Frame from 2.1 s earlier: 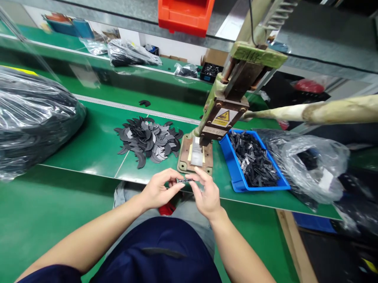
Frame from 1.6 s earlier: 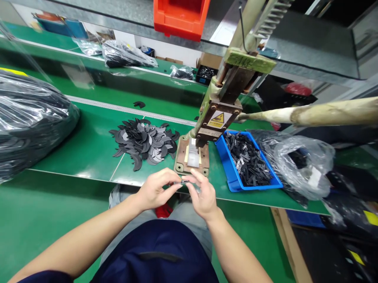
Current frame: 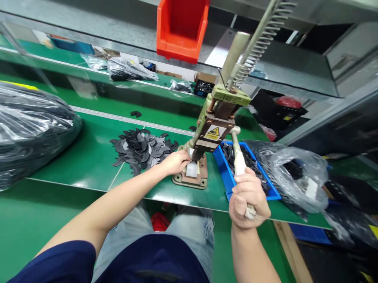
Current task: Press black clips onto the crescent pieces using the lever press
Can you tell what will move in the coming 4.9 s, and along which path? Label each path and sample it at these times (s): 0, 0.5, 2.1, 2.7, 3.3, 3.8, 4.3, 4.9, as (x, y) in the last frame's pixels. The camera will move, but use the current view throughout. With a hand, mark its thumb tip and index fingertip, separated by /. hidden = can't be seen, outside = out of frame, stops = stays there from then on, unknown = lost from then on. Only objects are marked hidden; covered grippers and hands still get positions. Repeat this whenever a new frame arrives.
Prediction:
black crescent piece: hidden (164, 134) (190, 154) (190, 152) (191, 153) (194, 156) stops
left hand: (189, 161)/(191, 163) (167, 136)/(163, 130) (194, 158)/(187, 158) (194, 159)/(188, 158) (193, 162)/(189, 160) (165, 144)/(165, 143) (144, 155)/(143, 154) (138, 173)/(130, 165)

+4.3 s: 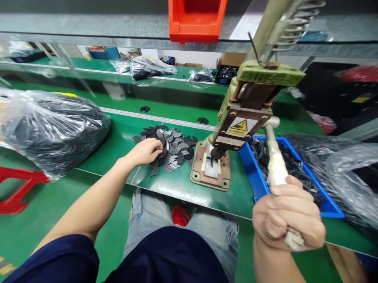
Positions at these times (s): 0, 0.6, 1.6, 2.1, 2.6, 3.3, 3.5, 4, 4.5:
tape-wrapped press lever: (276, 167) (273, 166) (274, 170) (275, 168) (275, 169) outside (377, 127) stops
small black clip: (212, 162) (212, 162) (212, 162) (212, 162) (212, 162) (203, 165) (195, 175) (202, 191) (204, 195)
black crescent piece: (215, 155) (215, 155) (215, 155) (215, 155) (215, 155) (202, 163) (193, 174) (196, 189) (197, 193)
black crescent piece: (155, 167) (152, 166) (187, 157) (205, 153) (205, 153) (193, 163) (184, 172) (188, 189) (189, 189)
left hand: (161, 153)/(160, 153) (156, 170)/(150, 162) (190, 162)/(186, 164) (208, 156)/(202, 156) (211, 158)/(202, 157) (201, 159)/(190, 162) (190, 169)/(180, 171) (194, 183)/(186, 187) (199, 186)/(187, 187)

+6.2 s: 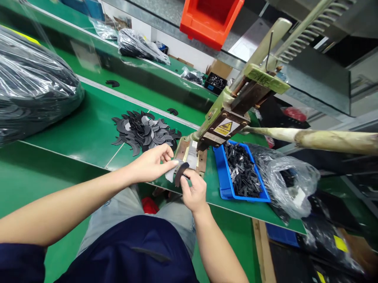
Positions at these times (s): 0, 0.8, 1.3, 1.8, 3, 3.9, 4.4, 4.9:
small black clip: (185, 177) (190, 177) (233, 146) hidden hidden hidden hidden hidden
black crescent piece: (180, 173) (185, 174) (230, 147) hidden hidden hidden hidden hidden
black crescent piece: (172, 171) (177, 172) (228, 149) hidden hidden hidden hidden hidden
small black clip: hidden hidden hidden hidden (244, 177) (120, 209) (106, 215) (178, 186)
left hand: (180, 164)/(172, 163) (182, 174)/(176, 168) (172, 183)/(166, 185) (171, 183)/(165, 185) (171, 186)/(163, 188) unknown
right hand: (182, 179)/(179, 174) (186, 180)/(182, 176) (233, 145)/(231, 145) (233, 130)/(236, 128) (244, 177)/(240, 176) (137, 207)/(124, 197) (126, 214)/(112, 202) (183, 189)/(188, 174)

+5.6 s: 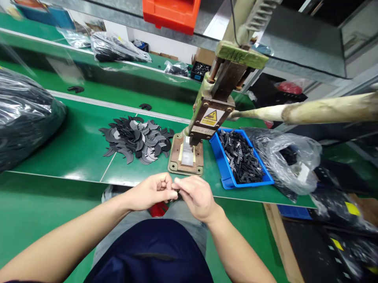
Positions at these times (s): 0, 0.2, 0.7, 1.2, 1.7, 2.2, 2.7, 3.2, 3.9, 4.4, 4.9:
tape-wrapped press lever: (292, 113) (292, 113) (306, 120) (240, 149) stops
small black clip: (176, 189) (176, 167) (188, 149) hidden hidden hidden hidden hidden hidden hidden hidden
black crescent piece: hidden hidden hidden hidden hidden hidden hidden (151, 141) (162, 155) (166, 151) (185, 142)
left hand: (176, 192)/(170, 189) (178, 172)/(177, 166) (183, 149)/(186, 150) (184, 149)/(186, 150) (185, 150)/(185, 149) (186, 149)/(186, 150) (160, 152)/(156, 146) (154, 142)/(153, 141) (164, 160)/(163, 156) (171, 155)/(167, 157) (189, 146)/(179, 147)
right hand: (182, 191)/(178, 180) (217, 169)/(226, 153) (366, 95)/(325, 108) (235, 178)/(233, 187) (236, 180)/(234, 187) (232, 181)/(232, 187) (232, 180)/(232, 185) (232, 181)/(232, 186) (232, 179)/(232, 186) (234, 181)/(231, 185) (235, 181)/(232, 186)

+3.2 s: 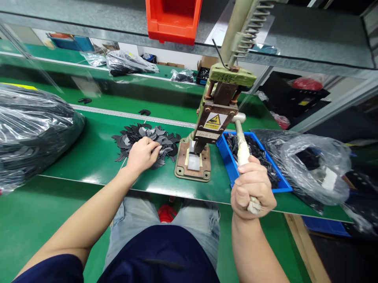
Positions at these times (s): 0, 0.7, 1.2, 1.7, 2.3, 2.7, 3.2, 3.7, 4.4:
black crescent piece: (157, 147) (168, 161) (172, 157) (190, 147) (192, 148) (196, 149) stops
black crescent piece: hidden hidden hidden hidden hidden hidden (156, 174) (168, 185) (185, 148)
left hand: (160, 148)/(159, 147) (170, 166)/(169, 161) (177, 161)/(172, 162) (194, 151)/(185, 152) (196, 154)/(192, 153) (175, 144)/(174, 143) (157, 190)/(159, 174) (159, 190)/(165, 186) (187, 151)/(182, 153)

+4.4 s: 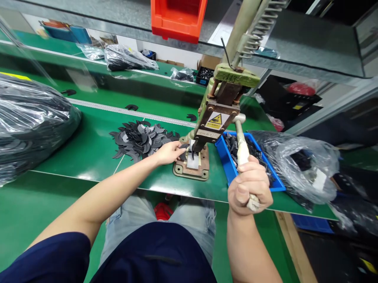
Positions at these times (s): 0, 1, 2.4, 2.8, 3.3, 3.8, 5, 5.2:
tape-wrapped press lever: (243, 153) (243, 153) (300, 117) stops
small black clip: (193, 156) (193, 156) (190, 197) (195, 190) (185, 174) (186, 182) hidden hidden
black crescent piece: (196, 149) (196, 149) (186, 196) (190, 190) (181, 172) (181, 177) hidden hidden
black crescent piece: (184, 147) (187, 147) (183, 207) (183, 197) (170, 162) (171, 179) hidden hidden
left hand: (186, 150)/(181, 152) (191, 150)/(184, 150) (194, 216)/(174, 212) (196, 200)/(179, 200) (173, 164)/(169, 160) (177, 184)/(170, 181) (172, 188)/(166, 192) (172, 188)/(163, 193)
right hand: (240, 184)/(239, 190) (248, 183)/(240, 191) (186, 209)/(186, 201) (187, 198)/(187, 195) (181, 175)/(177, 170) (183, 191)/(178, 186) (241, 124)/(242, 123) (250, 143)/(250, 140)

